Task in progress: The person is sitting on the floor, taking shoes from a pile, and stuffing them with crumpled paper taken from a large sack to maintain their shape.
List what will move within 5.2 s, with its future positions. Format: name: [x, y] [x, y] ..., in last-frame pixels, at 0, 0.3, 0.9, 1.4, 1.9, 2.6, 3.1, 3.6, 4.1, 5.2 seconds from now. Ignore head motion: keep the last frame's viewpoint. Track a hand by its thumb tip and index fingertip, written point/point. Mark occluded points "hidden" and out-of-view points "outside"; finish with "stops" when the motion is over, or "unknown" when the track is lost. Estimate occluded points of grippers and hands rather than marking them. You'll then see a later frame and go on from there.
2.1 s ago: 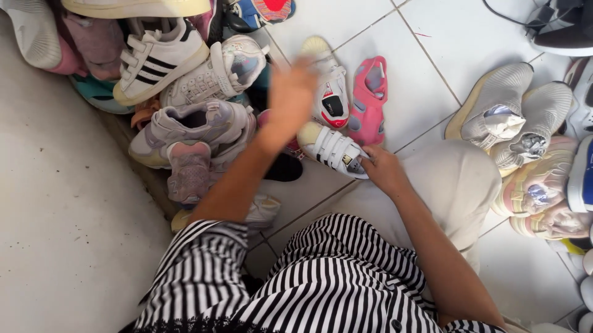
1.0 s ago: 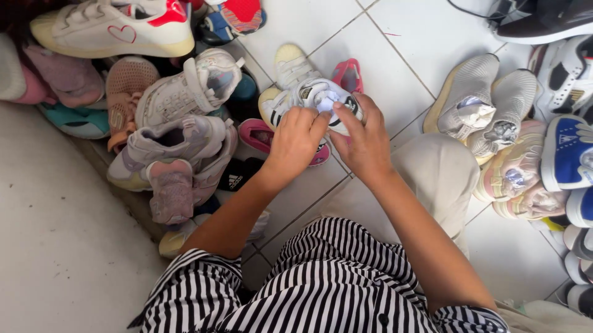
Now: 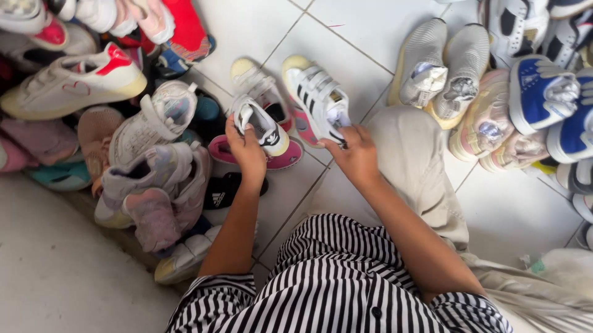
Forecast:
small white velcro sneaker with black stripes: [259, 127] [384, 107] [476, 211] [467, 200] [465, 195] [458, 193] [464, 195] [475, 199] [478, 193] [478, 193]
small white velcro sneaker with black stripes: [317, 100] [462, 107] [529, 217] [504, 210] [514, 213] [507, 206] stops
left hand: [248, 126]/[233, 115] [391, 113]/[381, 87] [493, 229]/[501, 213] [489, 222]/[496, 206] [490, 213]/[498, 197] [481, 214]/[494, 198] [488, 215]/[502, 205] [508, 224]/[527, 217] outside outside
right hand: [320, 141]/[340, 133] [439, 144]/[470, 163] [507, 244]/[523, 251] [493, 246]/[514, 231] [529, 256]/[536, 245] outside outside outside outside outside

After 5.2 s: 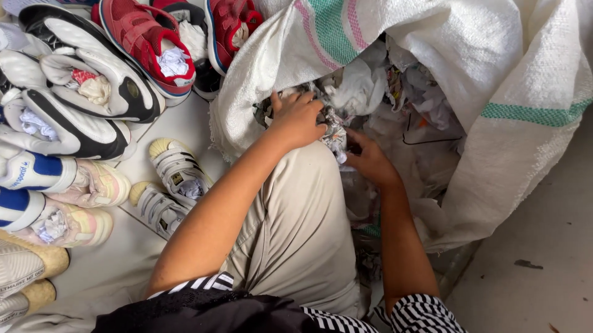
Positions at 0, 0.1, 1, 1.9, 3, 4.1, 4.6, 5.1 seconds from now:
long white paper wad: hidden [331, 135] [344, 122] [295, 107] [307, 111] [294, 121] stops
crumpled newspaper wad: [333, 131] [333, 116] [372, 100] [314, 100] [314, 100] hidden hidden hidden
crumpled clear plastic bag: hidden hidden hidden [349, 155] [357, 163] [139, 274] [170, 273] [184, 257]
left hand: [327, 124]/[321, 106] [331, 125]/[331, 107] [352, 139]/[340, 96] [284, 111]/[263, 86] [292, 119]/[291, 110] [149, 272]/[133, 257] [137, 277]/[156, 260] [179, 272]/[156, 243]
right hand: [329, 155]/[336, 127] [344, 145]/[340, 131] [363, 119]/[384, 78] [344, 135]/[345, 137] [351, 179]/[349, 174] [152, 311]/[146, 271] [168, 261]/[183, 264] [177, 248]/[188, 219]

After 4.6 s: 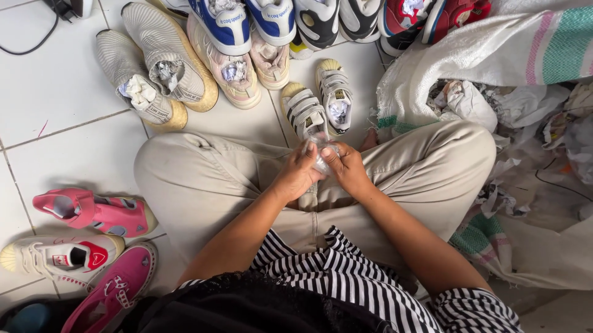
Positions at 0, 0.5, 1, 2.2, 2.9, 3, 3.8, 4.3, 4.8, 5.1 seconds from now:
crumpled clear plastic bag: [322, 155] [334, 152] [334, 144] [327, 145] [312, 134] hidden hidden hidden hidden hidden
left hand: [312, 139]/[322, 139] [336, 158]/[332, 125] [327, 142]/[304, 118] [332, 146]/[326, 131] [306, 125]/[310, 118] [305, 121]/[308, 116] [304, 125]/[306, 120] [304, 127]/[303, 122] [302, 134]/[305, 121] [351, 118]/[358, 109]
right hand: [323, 147]/[324, 158] [333, 142]/[340, 129] [329, 140]/[340, 136] [337, 153]/[341, 150] [319, 137]/[323, 133] [314, 136]/[319, 125] [312, 135]/[316, 107] [305, 118]/[312, 112] [305, 120]/[312, 114] [421, 106]/[421, 98]

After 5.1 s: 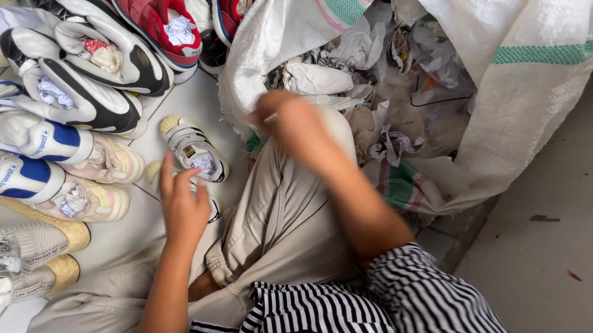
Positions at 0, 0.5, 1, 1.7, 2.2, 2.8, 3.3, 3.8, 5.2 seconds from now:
small white velcro sneaker with black stripes: [183, 190] [183, 190] [183, 190] [183, 190] [183, 190] [176, 188] [166, 194] [171, 188] [175, 190]
crumpled white tissue paper: [359, 46] [359, 46] [359, 61] [227, 160] [197, 202] [197, 207] hidden hidden hidden
long white paper wad: [318, 79] [311, 90] [322, 91] stops
left hand: [199, 181]/[196, 171] [284, 102]/[301, 74] [288, 97]/[297, 82] [219, 156]/[221, 146] [186, 203]/[192, 191] [186, 205]/[174, 189] [183, 218]/[169, 195] [183, 213]/[165, 192] [181, 208]/[167, 197]
right hand: [253, 127]/[249, 118] [339, 106]/[333, 93] [355, 65]/[359, 53] [236, 170]/[225, 142] [214, 194]/[209, 190] [210, 203]/[206, 204] [198, 213]/[203, 206] [197, 185]/[195, 184] [204, 235]/[197, 207]

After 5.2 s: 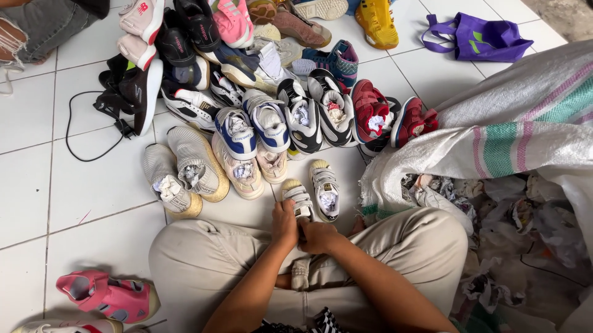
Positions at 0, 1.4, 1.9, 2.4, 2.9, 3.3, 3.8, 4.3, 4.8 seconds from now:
crumpled newspaper wad: [447, 185] [447, 185] [433, 175] [478, 190] [422, 183] [322, 207] [308, 222] [306, 228] [306, 219]
left hand: [291, 219]/[291, 204] [410, 187]/[421, 176] [435, 181]/[434, 164] [456, 186]/[453, 171] [417, 186]/[417, 174] [308, 206]/[307, 191] [299, 226]/[307, 216] [301, 230]/[300, 227] [298, 218]/[296, 218]
right hand: [300, 246]/[304, 225] [460, 219]/[455, 206] [431, 176]/[449, 170] [494, 194]/[496, 190] [431, 186]/[431, 180] [322, 204]/[327, 191] [312, 245]/[309, 223] [314, 228]/[316, 214] [316, 215]/[317, 219]

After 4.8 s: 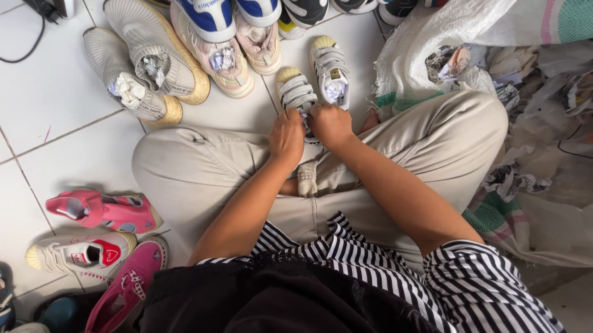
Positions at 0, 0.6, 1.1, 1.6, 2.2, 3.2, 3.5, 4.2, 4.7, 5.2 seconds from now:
pale pink paper wad: hidden [456, 59] [456, 59] [456, 59] [456, 59] [456, 59] [456, 58] [551, 34] [485, 64] [485, 64]
left hand: [297, 120]/[294, 120] [303, 130]/[295, 122] [302, 129]/[284, 120] [295, 121]/[291, 117] [296, 121]/[281, 118] [409, 88]/[421, 70] [444, 65]/[446, 56] [471, 52]/[476, 33] [451, 78]/[454, 75] [454, 74]/[457, 73]
right hand: [318, 115]/[319, 119] [317, 130]/[314, 125] [315, 125]/[320, 109] [313, 118]/[323, 105] [311, 122]/[320, 117] [511, 90]/[515, 80] [483, 77]/[480, 66] [569, 39]/[578, 45] [508, 90]/[500, 80] [528, 62]/[541, 55]

